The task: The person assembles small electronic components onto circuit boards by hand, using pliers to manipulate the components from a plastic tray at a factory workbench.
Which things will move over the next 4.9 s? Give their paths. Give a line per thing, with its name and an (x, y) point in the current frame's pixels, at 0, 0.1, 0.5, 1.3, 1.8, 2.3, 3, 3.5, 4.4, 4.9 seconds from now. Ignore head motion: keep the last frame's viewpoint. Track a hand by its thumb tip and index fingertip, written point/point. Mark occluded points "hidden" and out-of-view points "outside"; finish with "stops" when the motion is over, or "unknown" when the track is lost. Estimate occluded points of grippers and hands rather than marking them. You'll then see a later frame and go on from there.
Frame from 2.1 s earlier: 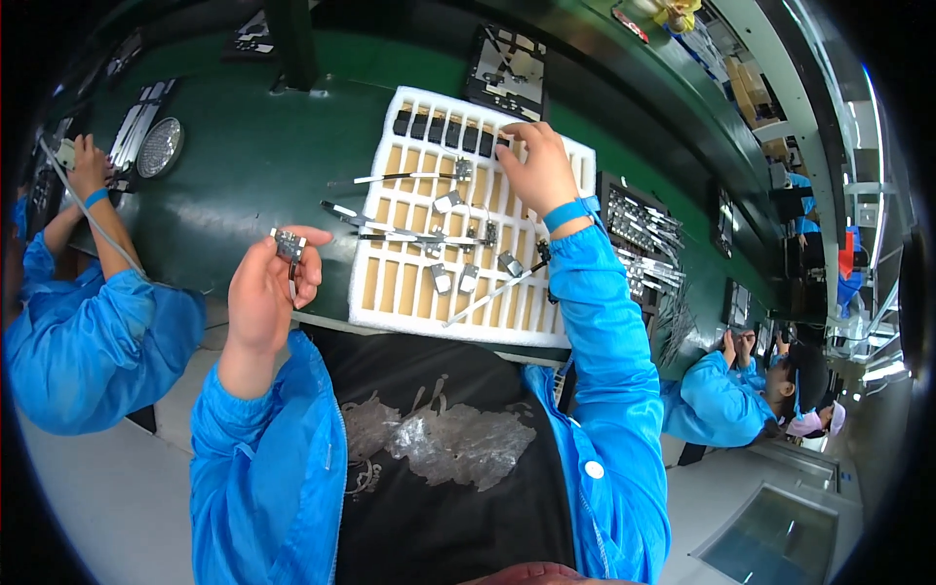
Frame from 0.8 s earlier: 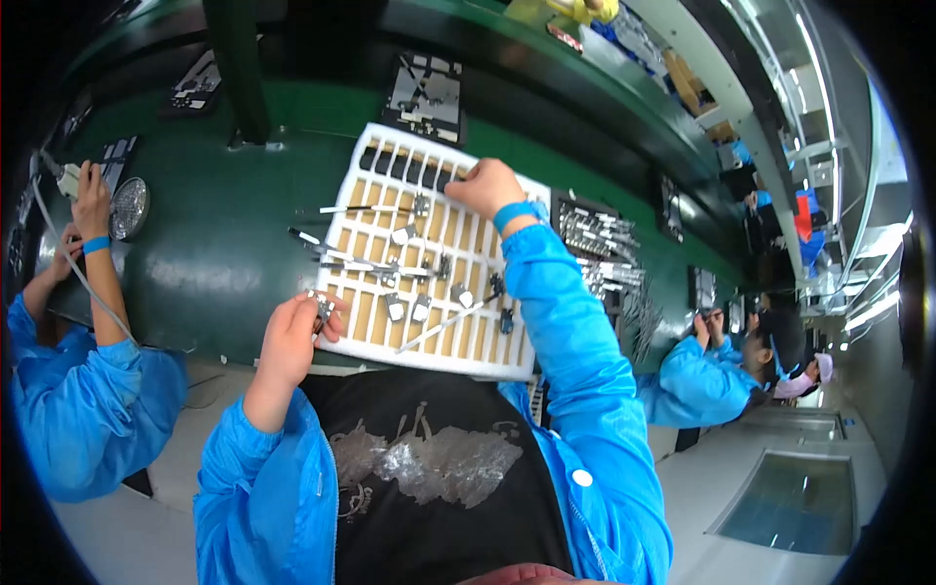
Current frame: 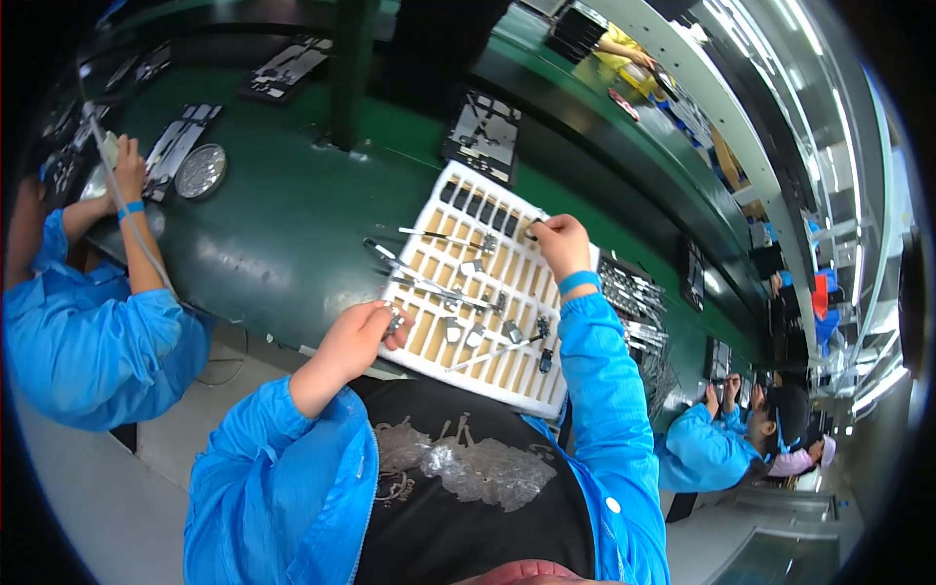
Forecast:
small circuit board with ribbon cable: (393, 323) (395, 321) (380, 312) (371, 316) (370, 321) (383, 312) (484, 305) (498, 307) stops
small black speaker module: (534, 231) (540, 218) (503, 215) (495, 210) (499, 219) (516, 223) (551, 316) (549, 328) hidden hidden
left hand: (387, 309)/(405, 324) (388, 307)/(406, 321) (375, 300)/(395, 314) (366, 297)/(390, 309) (361, 303)/(391, 314) (375, 300)/(401, 305) (475, 298)/(490, 299) (490, 301)/(485, 300) stops
right hand: (532, 226)/(542, 229) (535, 218)/(546, 220) (494, 222)/(509, 216) (494, 220)/(498, 208) (499, 227)/(502, 223) (510, 223)/(513, 218) (527, 309)/(525, 298) (523, 324)/(533, 315) (514, 329)/(533, 316) (512, 340)/(526, 315)

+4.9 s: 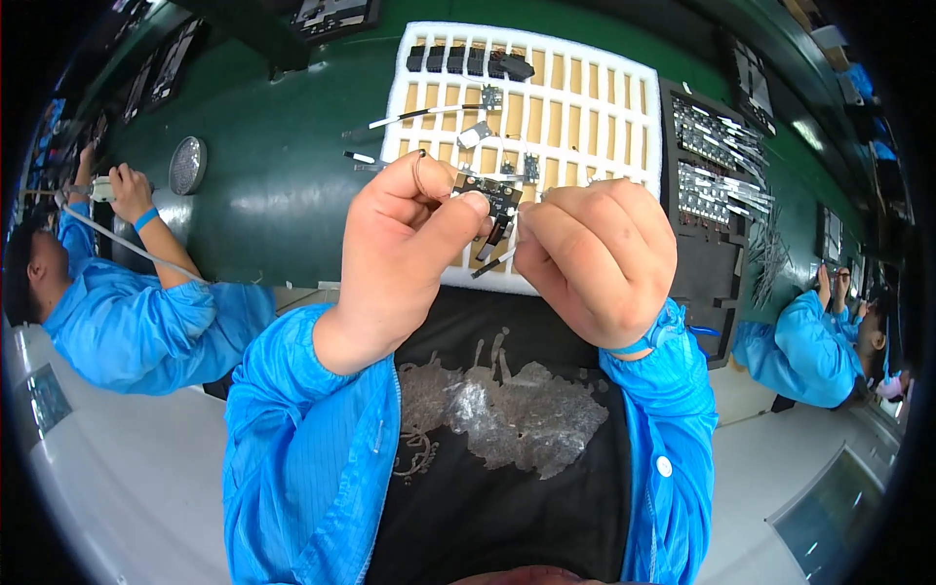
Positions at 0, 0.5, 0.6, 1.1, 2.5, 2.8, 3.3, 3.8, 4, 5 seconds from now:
small circuit board with ribbon cable: (490, 197) (494, 196) (493, 197) (494, 198) (506, 193) (507, 194) (506, 199) (507, 206) (506, 210) (492, 220)
left hand: (477, 199)/(458, 208) (486, 205)/(462, 213) (487, 204)/(462, 213) (485, 204)/(460, 212) (497, 210)/(473, 215) (491, 206)/(478, 212) (492, 198)/(472, 211) (494, 207)/(473, 213) (495, 215)/(474, 216) (482, 212)/(456, 219)
right hand: (535, 245)/(536, 210) (539, 242)/(537, 209) (537, 242)/(535, 209) (555, 221)/(544, 212) (553, 245)/(541, 211) (551, 239)/(546, 209) (549, 226)/(549, 213) (551, 231)/(553, 222) (551, 234)/(551, 227) (522, 251)/(529, 237)

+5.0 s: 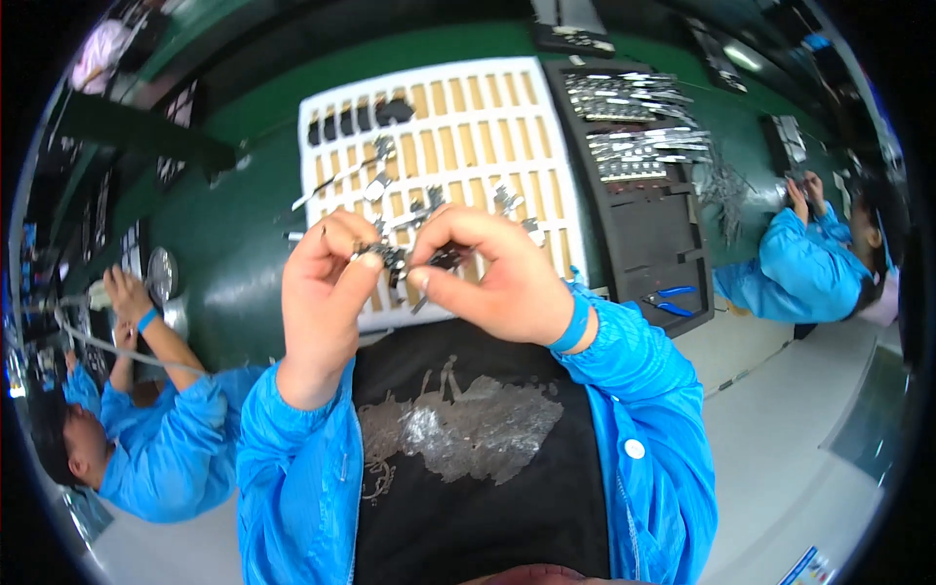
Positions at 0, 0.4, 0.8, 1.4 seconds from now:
small circuit board with ribbon cable: (389, 259) (416, 261) (515, 84) (533, 4)
small black speaker module: (445, 257) (492, 184) (532, 127) (532, 20)
left hand: (379, 255)/(356, 269) (418, 266)/(412, 261) (345, 229)/(361, 221) (361, 289)/(370, 284)
right hand: (424, 278)/(424, 263) (429, 285)/(443, 283) (528, 79)/(519, 91) outside

